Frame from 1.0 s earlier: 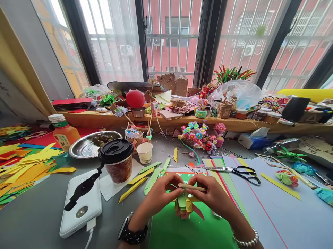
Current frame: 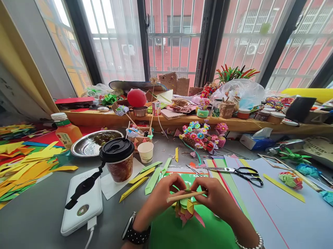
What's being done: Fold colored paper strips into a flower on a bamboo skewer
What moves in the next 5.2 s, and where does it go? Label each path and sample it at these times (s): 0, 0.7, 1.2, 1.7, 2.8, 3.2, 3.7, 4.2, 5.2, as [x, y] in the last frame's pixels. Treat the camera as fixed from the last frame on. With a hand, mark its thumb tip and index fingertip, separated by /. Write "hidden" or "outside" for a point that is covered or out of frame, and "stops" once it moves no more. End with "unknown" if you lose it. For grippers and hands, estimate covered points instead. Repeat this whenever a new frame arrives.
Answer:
multicolored folded paper flower: [185, 206] [187, 179] [185, 178] [185, 179] [180, 197] [182, 202] [180, 200] stops
bamboo skewer: [191, 195] [203, 182] [198, 191] [197, 186] [197, 210] [201, 212] [200, 211] [199, 212] [192, 210]
left hand: [188, 193]/[186, 191] [186, 183]/[184, 170] [191, 188]/[182, 165] [193, 189]/[183, 165] [184, 181]/[182, 182] [186, 187]/[184, 187] [186, 185]/[183, 187] [186, 185]/[184, 185] [186, 185]/[184, 181]
right hand: [199, 195]/[193, 197] [199, 175]/[199, 177] [198, 177]/[194, 174] [197, 178]/[190, 173] [189, 186]/[184, 186] [190, 188]/[185, 189] stops

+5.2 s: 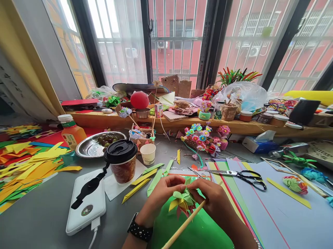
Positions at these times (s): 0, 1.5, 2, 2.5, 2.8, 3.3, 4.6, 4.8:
multicolored folded paper flower: [183, 201] [183, 200] [181, 195] [183, 195] [181, 195] [183, 175] [188, 172] [189, 172]
bamboo skewer: [195, 213] [200, 210] [203, 211] [201, 210] [203, 210] [212, 173] [189, 175] [190, 173]
left hand: [188, 188]/[186, 183] [187, 185]/[187, 182] [185, 181]/[184, 181] [186, 180]/[184, 181] [185, 180]/[183, 180] [179, 176]/[178, 175] [184, 184]/[185, 189] [186, 186]/[187, 190]
right hand: [191, 190]/[187, 191] [193, 189]/[189, 189] [193, 191]/[189, 191] [195, 187]/[192, 190] [195, 189]/[192, 191] [206, 173]/[208, 167] [194, 180]/[192, 180] [195, 179]/[191, 178]

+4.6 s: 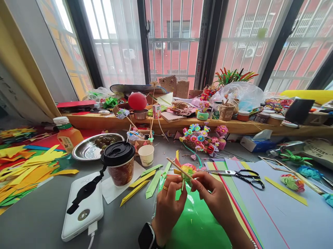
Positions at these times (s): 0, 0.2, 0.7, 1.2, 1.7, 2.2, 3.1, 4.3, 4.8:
bamboo skewer: [187, 176] [188, 174] [217, 188] [212, 189] [215, 191] [211, 189] [203, 185] [206, 192] [206, 189]
left hand: [183, 185]/[184, 190] [184, 187]/[186, 191] [192, 187]/[190, 177] [181, 182]/[185, 183] [182, 183]/[187, 185] unknown
right hand: [192, 181]/[191, 181] [194, 180]/[190, 178] [193, 180]/[187, 179] [189, 183]/[186, 185] [190, 182]/[189, 188] [147, 245]/[147, 218] [168, 214]/[166, 197] [188, 185]/[187, 189] [190, 184]/[189, 188]

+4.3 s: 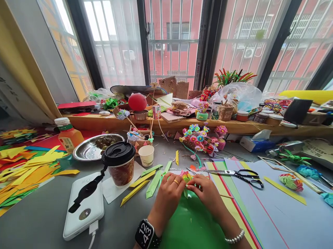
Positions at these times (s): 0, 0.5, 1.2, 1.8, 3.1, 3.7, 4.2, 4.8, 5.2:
multicolored folded paper flower: [186, 178] [187, 178] [181, 179] stops
bamboo skewer: [205, 192] [205, 189] [190, 188] stops
left hand: [183, 183]/[185, 186] [182, 183]/[185, 185] [167, 166]/[178, 165] [180, 177]/[180, 167] [178, 174]/[179, 166] [180, 175]/[178, 164] [176, 173]/[177, 164] [179, 174]/[179, 165] [179, 174]/[180, 165]
right hand: [188, 185]/[187, 188] [189, 183]/[188, 187] [188, 187]/[186, 190] [187, 188]/[185, 191] [184, 188]/[184, 191] stops

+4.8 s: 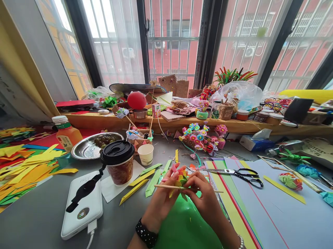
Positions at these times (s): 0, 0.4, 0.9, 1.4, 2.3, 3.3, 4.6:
multicolored folded paper flower: [180, 179] [180, 179] [177, 177] [181, 185] [178, 171] [187, 176] [187, 177]
bamboo skewer: [187, 189] [188, 189] [195, 193] [191, 185] [198, 198] [200, 200] [204, 203]
left hand: [178, 173]/[179, 164] [178, 173]/[179, 164] [172, 170]/[179, 161] [178, 177]/[187, 165] [173, 169]/[178, 168] [187, 183]/[188, 183] [184, 184]/[188, 182]
right hand: [184, 189]/[185, 191] [185, 189]/[186, 192] [184, 194]/[187, 179] [187, 192]/[185, 175] [193, 183]/[187, 178] [194, 184]/[191, 183] [199, 182]/[193, 183]

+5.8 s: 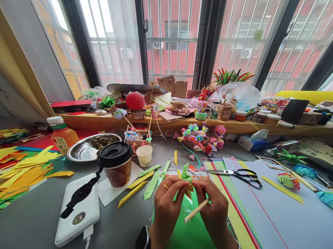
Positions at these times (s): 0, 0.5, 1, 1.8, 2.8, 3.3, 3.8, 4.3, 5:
multicolored folded paper flower: [186, 180] [185, 180] [183, 196] [183, 196] [185, 210] [185, 209] [184, 216] [185, 214] [185, 213]
bamboo skewer: [201, 206] [198, 202] [196, 198] [195, 200] [189, 185] [189, 182] [187, 186] [188, 188] [187, 190]
left hand: [185, 186]/[189, 185] [183, 183]/[185, 186] [181, 190]/[183, 194] [180, 194]/[183, 192] [184, 195]/[183, 195] [185, 194]/[182, 194] [185, 200]/[182, 198] [185, 199]/[183, 197] [185, 198]/[187, 196]
right hand: [197, 185]/[192, 186] [190, 186]/[187, 184] [190, 191]/[187, 191] [189, 190]/[188, 192] [185, 191]/[191, 195] [185, 189]/[190, 194] [182, 197]/[190, 201] [185, 198]/[189, 199] [186, 200]/[189, 199]

